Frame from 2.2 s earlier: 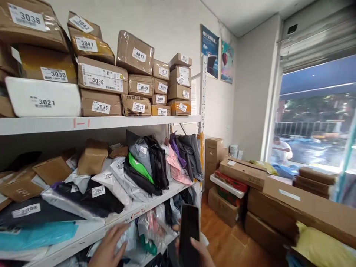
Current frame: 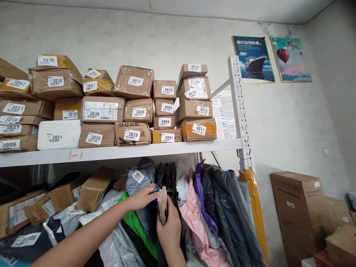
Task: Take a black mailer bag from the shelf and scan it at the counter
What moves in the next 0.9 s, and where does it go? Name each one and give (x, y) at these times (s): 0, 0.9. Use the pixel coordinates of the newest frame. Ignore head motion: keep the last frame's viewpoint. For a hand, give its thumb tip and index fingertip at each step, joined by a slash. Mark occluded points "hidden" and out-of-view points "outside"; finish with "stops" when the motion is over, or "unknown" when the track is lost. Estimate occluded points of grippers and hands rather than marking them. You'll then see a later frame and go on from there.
black mailer bag: (141, 187) (149, 193)
smartphone: (163, 205) (148, 212)
left hand: (161, 191)/(158, 196) (149, 188)/(151, 182)
right hand: (162, 215)/(166, 195) (149, 225)/(151, 200)

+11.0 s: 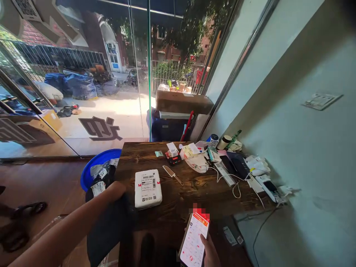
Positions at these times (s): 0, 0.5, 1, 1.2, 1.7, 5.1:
black mailer bag: hidden hidden (130, 202) (121, 201) stops
smartphone: (195, 237) (185, 209) (185, 211) (179, 197) (175, 182) (88, 233)
white foam box with label: (148, 188) (158, 179) (168, 170) (168, 170) (168, 169) (153, 182)
right hand: (202, 232)/(195, 225) (189, 204)/(187, 204) (197, 205)/(184, 206) (188, 185)/(175, 190) (185, 168)/(173, 170) (101, 218)/(96, 216)

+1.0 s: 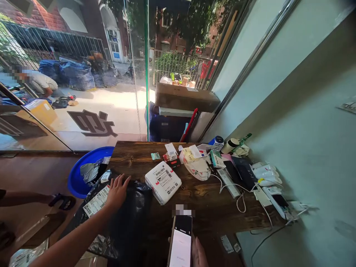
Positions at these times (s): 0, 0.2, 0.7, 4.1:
black mailer bag: (114, 219) (102, 221) stops
smartphone: (181, 240) (173, 224) (170, 205) outside
white foam box with label: (163, 182) (163, 182) (163, 180) (140, 205)
left hand: (120, 189)/(127, 178) (145, 198)/(136, 180) (162, 201)/(155, 169) outside/(49, 256)
right hand: (197, 235)/(180, 230) (186, 208)/(170, 211) (183, 188)/(168, 185) (64, 256)/(65, 244)

